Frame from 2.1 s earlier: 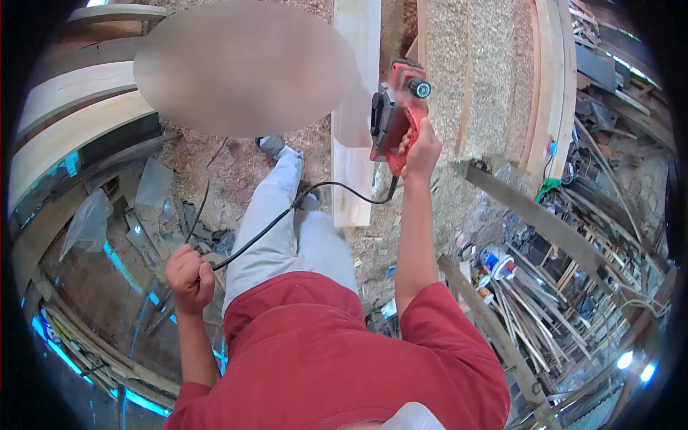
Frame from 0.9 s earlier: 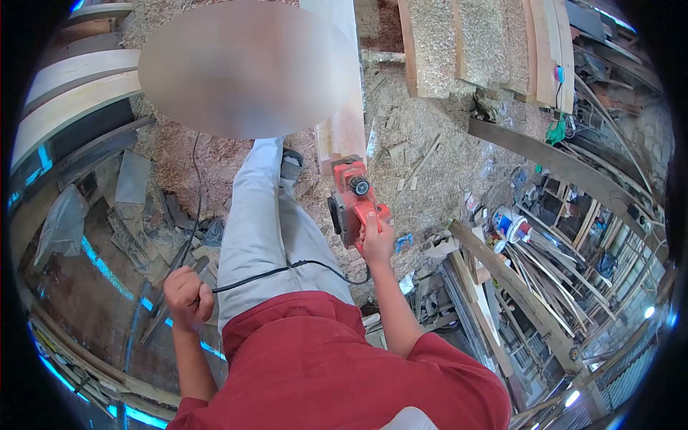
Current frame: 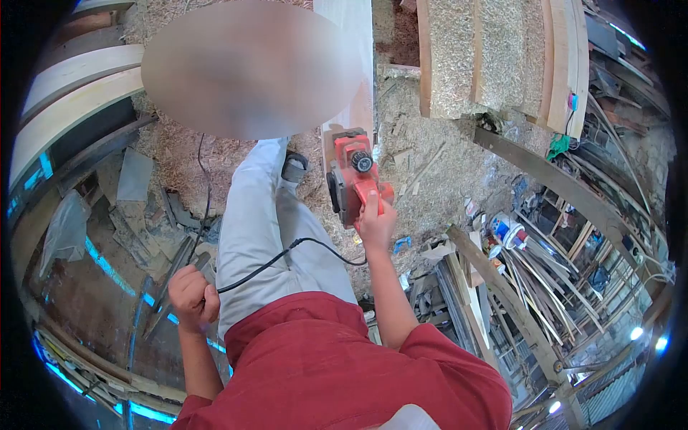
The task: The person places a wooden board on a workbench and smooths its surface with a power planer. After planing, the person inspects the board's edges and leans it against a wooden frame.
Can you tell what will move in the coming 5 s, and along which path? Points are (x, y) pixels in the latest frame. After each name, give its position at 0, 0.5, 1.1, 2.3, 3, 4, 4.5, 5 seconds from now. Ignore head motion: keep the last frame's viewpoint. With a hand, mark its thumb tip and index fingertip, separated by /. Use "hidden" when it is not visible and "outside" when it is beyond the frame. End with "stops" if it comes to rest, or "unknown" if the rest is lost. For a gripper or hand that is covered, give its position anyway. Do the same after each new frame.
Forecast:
red electric planer: (354, 177) (354, 157) (353, 127) (364, 220) (338, 244) (330, 223) (333, 203) (338, 189)
black power cord: (285, 252) (279, 237) (266, 211) (285, 341) (267, 332) (242, 323) (248, 308) (256, 291)
left hand: (212, 288)/(199, 296) (205, 282)/(194, 291) (182, 262)/(170, 273) (198, 365)/(193, 372) (192, 340)/(181, 347) (171, 327)/(163, 334) (169, 318)/(160, 323) (170, 309)/(162, 314)
right hand: (370, 194)/(362, 210) (373, 170)/(361, 189) (373, 137)/(362, 156) (382, 224)/(375, 240) (352, 252)/(344, 266) (346, 234)/(335, 249) (349, 217)/(337, 232) (352, 204)/(342, 220)

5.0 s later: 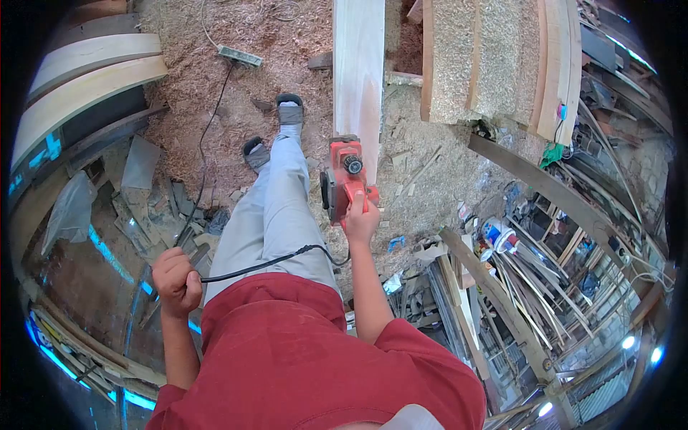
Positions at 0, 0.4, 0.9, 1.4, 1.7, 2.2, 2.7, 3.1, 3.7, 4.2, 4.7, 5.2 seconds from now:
red electric planer: (347, 180) (348, 168) (350, 145) (348, 101) (376, 117) (386, 213) (381, 217) (380, 201) (381, 179) (384, 154) (386, 116) (387, 81)
black power cord: (279, 259) (279, 249) (274, 234) (264, 227) (264, 254) (315, 289) (336, 280) (336, 267) (348, 244) (341, 216) (332, 181) (323, 164)
left hand: (196, 275)/(187, 280) (195, 271)/(185, 276) (189, 265)/(179, 272) (191, 298)/(186, 302) (193, 315)/(187, 318) (251, 310)/(242, 313) (282, 308)/(273, 313) (286, 298)/(275, 305) (292, 283)/(282, 288) unknown
right hand: (359, 193)/(350, 207) (361, 178)/(352, 196) (363, 155)/(355, 174) (371, 92)/(359, 111) (408, 113)/(391, 128) (406, 217)/(396, 231) (395, 223)/(387, 236) (393, 211)/(384, 224) (395, 193)/(386, 206) (399, 166)/(388, 184) (403, 125)/(390, 144) (412, 79)/(398, 97)

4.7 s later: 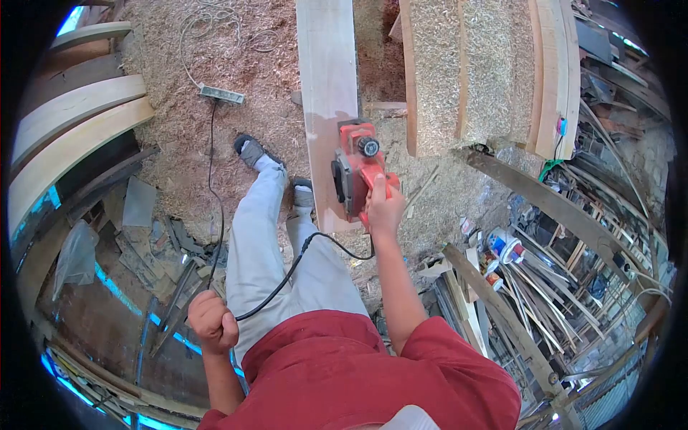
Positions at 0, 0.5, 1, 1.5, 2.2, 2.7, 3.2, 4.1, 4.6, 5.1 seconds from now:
red electric planer: (360, 169) (358, 131) (373, 215) (346, 275) (342, 250) (341, 233) (340, 210) (338, 121) (444, 119) (506, 131)
black power cord: (298, 259) (283, 251) (289, 307) (298, 337) (294, 313) (294, 297) (293, 279) (264, 221) (323, 195) (411, 247)
left hand: (232, 315)/(224, 320) (218, 307)/(209, 313) (229, 342)/(221, 344) (257, 343)/(250, 346) (253, 325)/(244, 328) (248, 317)/(237, 319) (242, 306)/(232, 308) (199, 277)/(190, 281) (261, 282)/(256, 275) (342, 308)/(334, 308)
right hand: (379, 177)/(367, 198) (384, 127)/(372, 146) (402, 219)/(387, 235) (364, 281)/(355, 295) (356, 262)/(347, 276) (357, 247)/(348, 262) (357, 223)/(347, 241) (364, 119)/(346, 139) (474, 116)/(459, 127) (525, 125)/(516, 133)

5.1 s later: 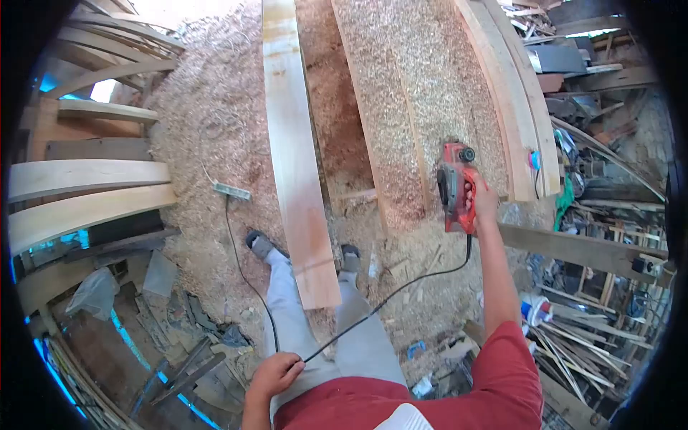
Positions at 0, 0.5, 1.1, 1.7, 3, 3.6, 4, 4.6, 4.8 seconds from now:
red electric planer: (457, 187) (469, 279) (447, 403) outside (311, 392) (307, 360) (304, 358) (307, 340) (306, 336)
black power cord: (370, 314) (368, 387) outside outside outside (238, 424) (231, 415) (227, 401) (225, 392)
left hand: (301, 364)/(296, 365) (276, 406)/(270, 407) outside outside outside outside outside (186, 419)/(182, 420) (183, 412)/(180, 414)
right hand: (475, 173)/(468, 185) (492, 265)/(483, 280) (479, 392)/(464, 399) outside (323, 387)/(320, 394) (318, 358)/(313, 367) (315, 357)/(310, 365) (316, 346)/(312, 351) (315, 341)/(312, 346)

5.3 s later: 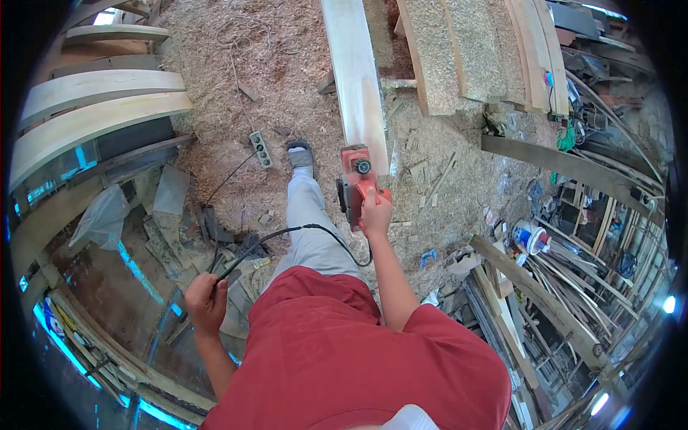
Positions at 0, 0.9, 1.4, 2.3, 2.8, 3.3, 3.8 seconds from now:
red electric planer: (359, 185) (357, 127) (350, 87) (335, 37) (331, 9) outside outside
black power cord: (286, 230) (286, 155) (272, 103) (251, 10) outside outside outside
left hand: (224, 278)/(217, 285) (198, 201)/(193, 203) (172, 152)/(165, 159) (167, 29)/(163, 28) outside outside unknown
right hand: (370, 189)/(364, 205) (366, 135)/(361, 149) (360, 88)/(357, 104) (346, 39)/(340, 57) (338, 8)/(334, 22) outside outside

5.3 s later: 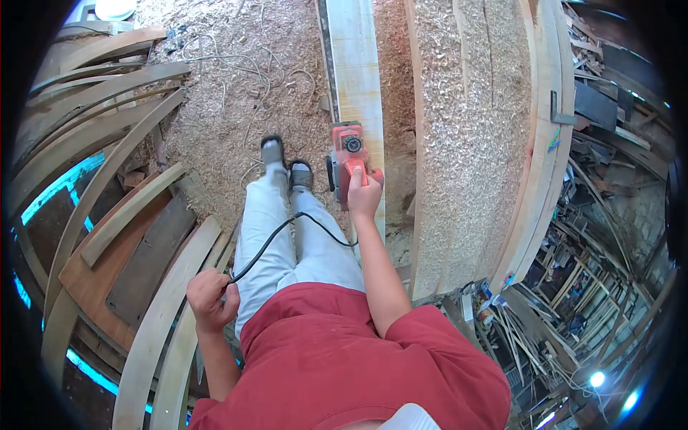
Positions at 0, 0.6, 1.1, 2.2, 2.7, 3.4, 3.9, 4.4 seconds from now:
red electric planer: (349, 163) (343, 108) (339, 65) outside outside outside outside hidden
black power cord: (282, 227) (256, 137) (250, 50) outside outside hidden hidden hidden
left hand: (232, 284)/(227, 288) (192, 191)/(183, 196) (174, 91)/(165, 94) outside outside unknown
right hand: (358, 167)/(354, 175) (353, 112)/(349, 123) (349, 71)/(343, 83) outside outside outside outside unknown

